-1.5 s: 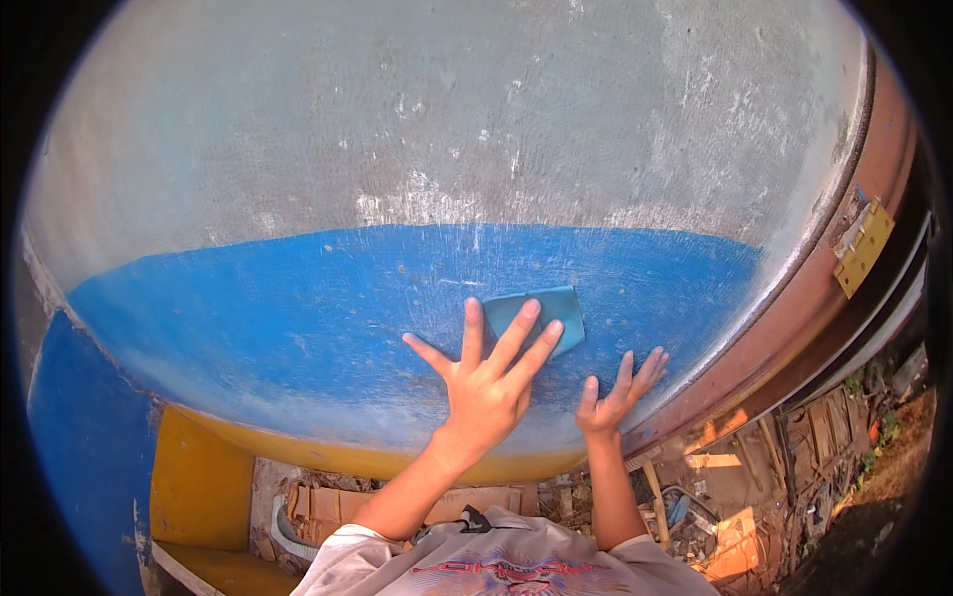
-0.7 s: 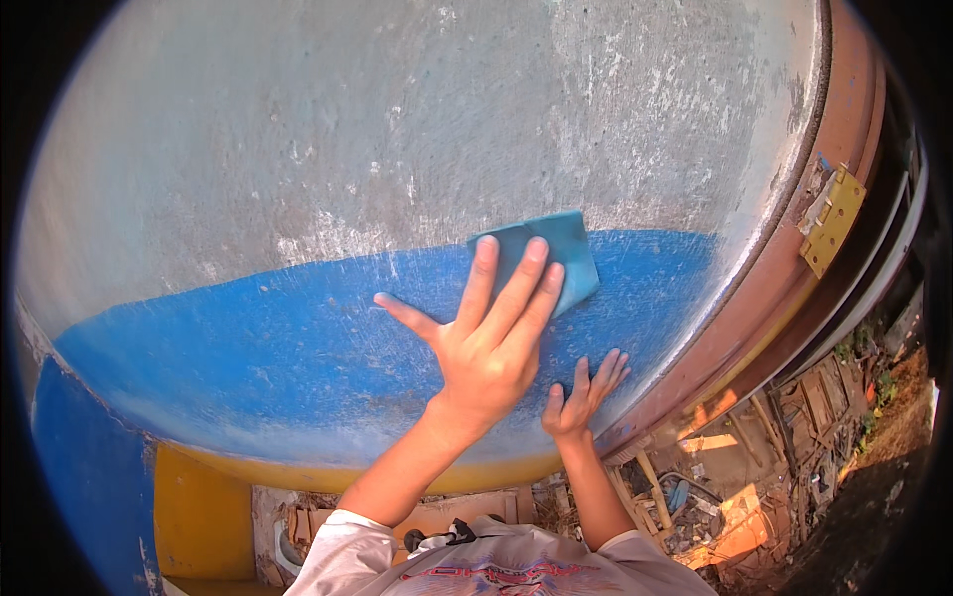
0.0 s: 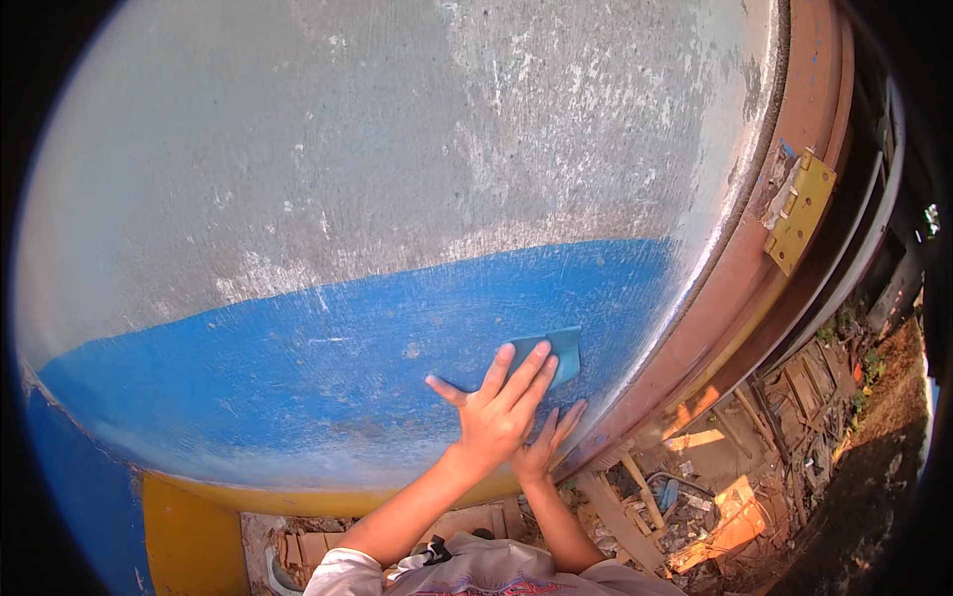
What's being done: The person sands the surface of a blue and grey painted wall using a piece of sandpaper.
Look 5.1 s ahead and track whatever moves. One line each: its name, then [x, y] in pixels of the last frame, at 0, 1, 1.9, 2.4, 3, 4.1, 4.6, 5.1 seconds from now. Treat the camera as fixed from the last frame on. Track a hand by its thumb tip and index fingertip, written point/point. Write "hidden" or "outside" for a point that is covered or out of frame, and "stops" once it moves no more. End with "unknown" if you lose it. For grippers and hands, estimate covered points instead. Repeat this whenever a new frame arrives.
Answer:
teal folded sandpaper: [545, 359] [593, 302] [302, 373] [247, 400] [122, 372] [132, 396] [128, 337] [158, 392]
left hand: [534, 379]/[555, 355] [572, 359]/[583, 318] [311, 399]/[302, 368] [259, 411]/[240, 387] [145, 384]/[129, 364] [148, 402]/[137, 382] [148, 375]/[133, 347] [164, 402]/[150, 380]
right hand: [514, 417]/[552, 400] [516, 420]/[551, 404] [539, 421]/[571, 401] [440, 427]/[482, 389] unknown

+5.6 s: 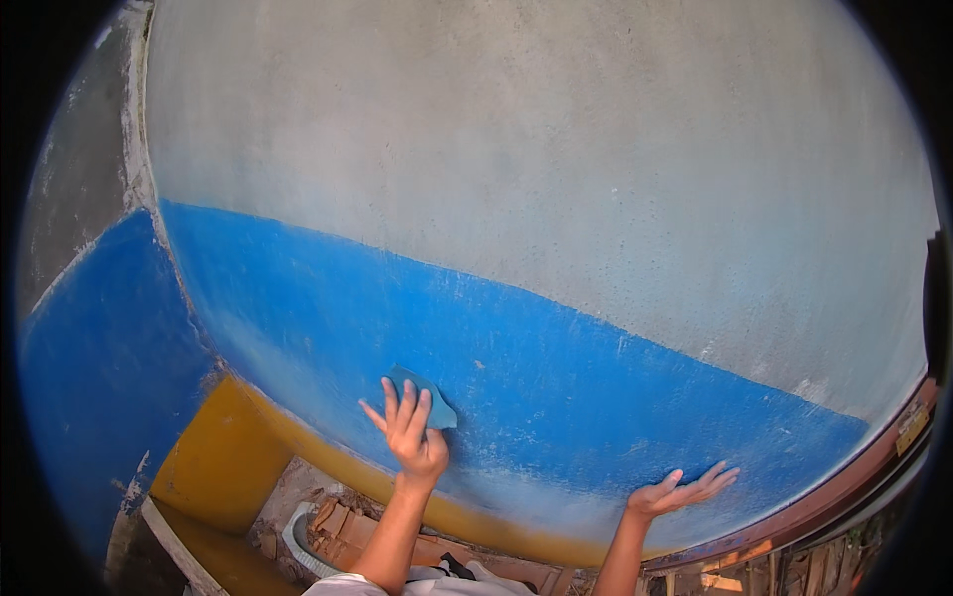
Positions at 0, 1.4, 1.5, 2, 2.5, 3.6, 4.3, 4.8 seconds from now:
teal folded sandpaper: [423, 399] [364, 349] [425, 355] [481, 387] [454, 401] [559, 359] [543, 435] [582, 410]
left hand: [436, 403]/[433, 376] [396, 389]/[391, 353] [416, 393]/[415, 355] [467, 405]/[475, 369] [471, 415]/[473, 383] [551, 409]/[570, 365] [546, 452]/[555, 420] [596, 443]/[611, 404]

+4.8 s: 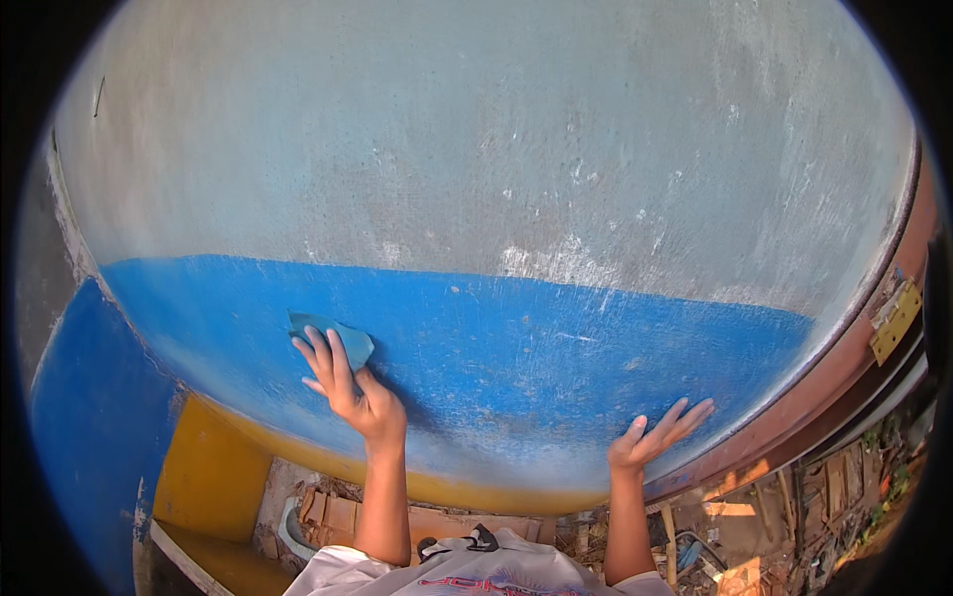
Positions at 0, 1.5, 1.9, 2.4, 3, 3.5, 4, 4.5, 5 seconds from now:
teal folded sandpaper: [332, 341] [583, 394] [662, 405] [668, 360] [700, 360] [726, 375] [761, 346] [729, 349] [692, 392]
left hand: [372, 374]/[358, 331] [575, 408]/[600, 381] [647, 421]/[670, 406] [644, 396]/[664, 384] [445, 377]/[416, 353] [441, 386]/[406, 354] [438, 383]/[406, 353] [449, 382]/[401, 350] [450, 381]/[400, 347]

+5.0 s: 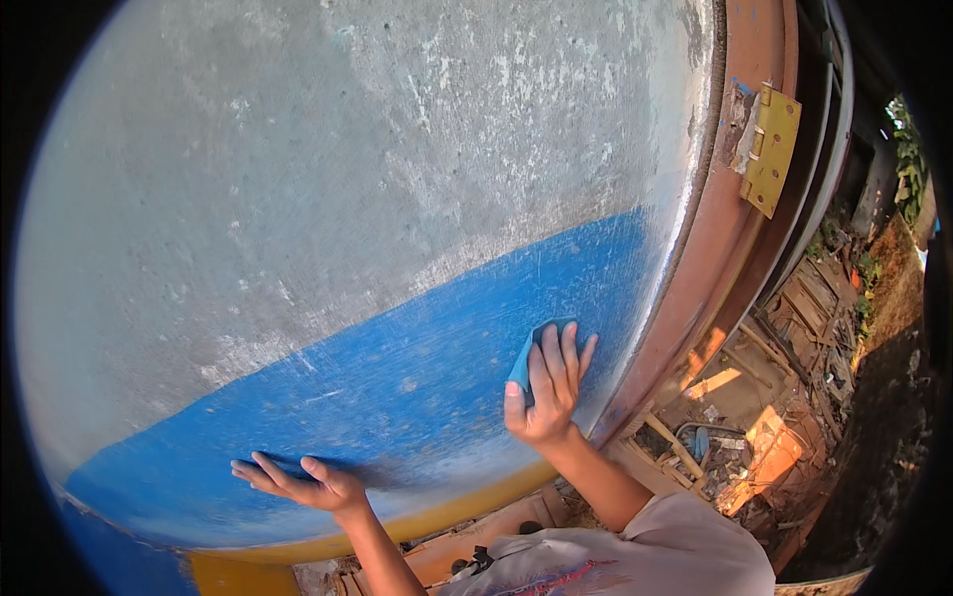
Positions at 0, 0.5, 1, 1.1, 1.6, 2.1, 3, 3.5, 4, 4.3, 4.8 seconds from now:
teal folded sandpaper: [541, 355] [573, 364] [598, 307] [547, 304] [478, 369] [457, 422] [381, 446] [380, 440] [290, 409] [307, 461] [245, 452]
right hand: [512, 383]/[531, 337] [551, 381]/[567, 335] [578, 329]/[597, 285] [511, 348]/[534, 291] [444, 413]/[460, 355] [422, 454]/[430, 409] [358, 468]/[354, 430] [364, 463]/[366, 421] [282, 448]/[263, 404] [298, 480]/[273, 452] [247, 478]/[223, 451]

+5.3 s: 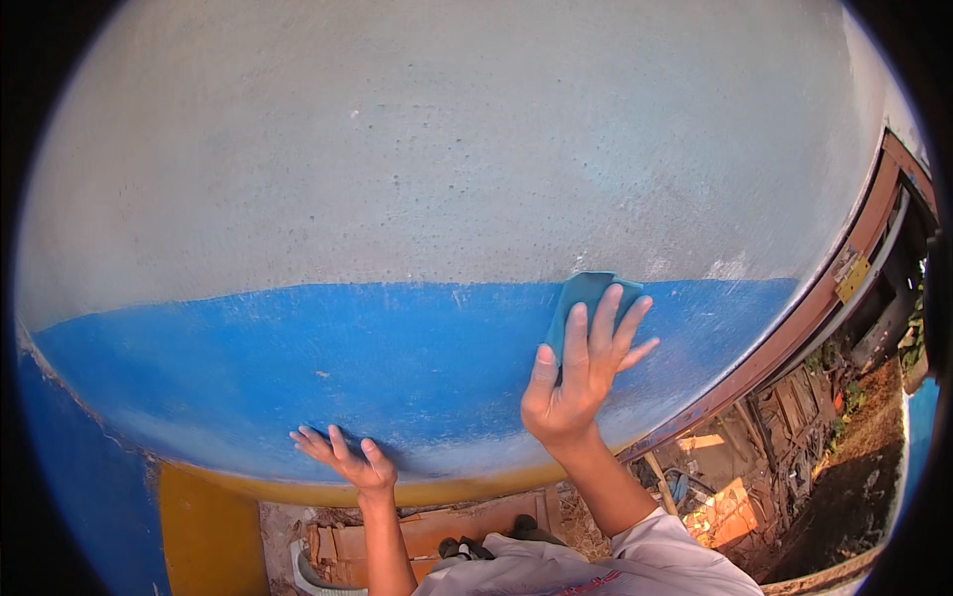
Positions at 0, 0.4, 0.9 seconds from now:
teal folded sandpaper: [591, 313] [649, 316] [589, 348]
right hand: [539, 348]/[560, 301] [599, 350]/[625, 314] [582, 378]/[594, 347]

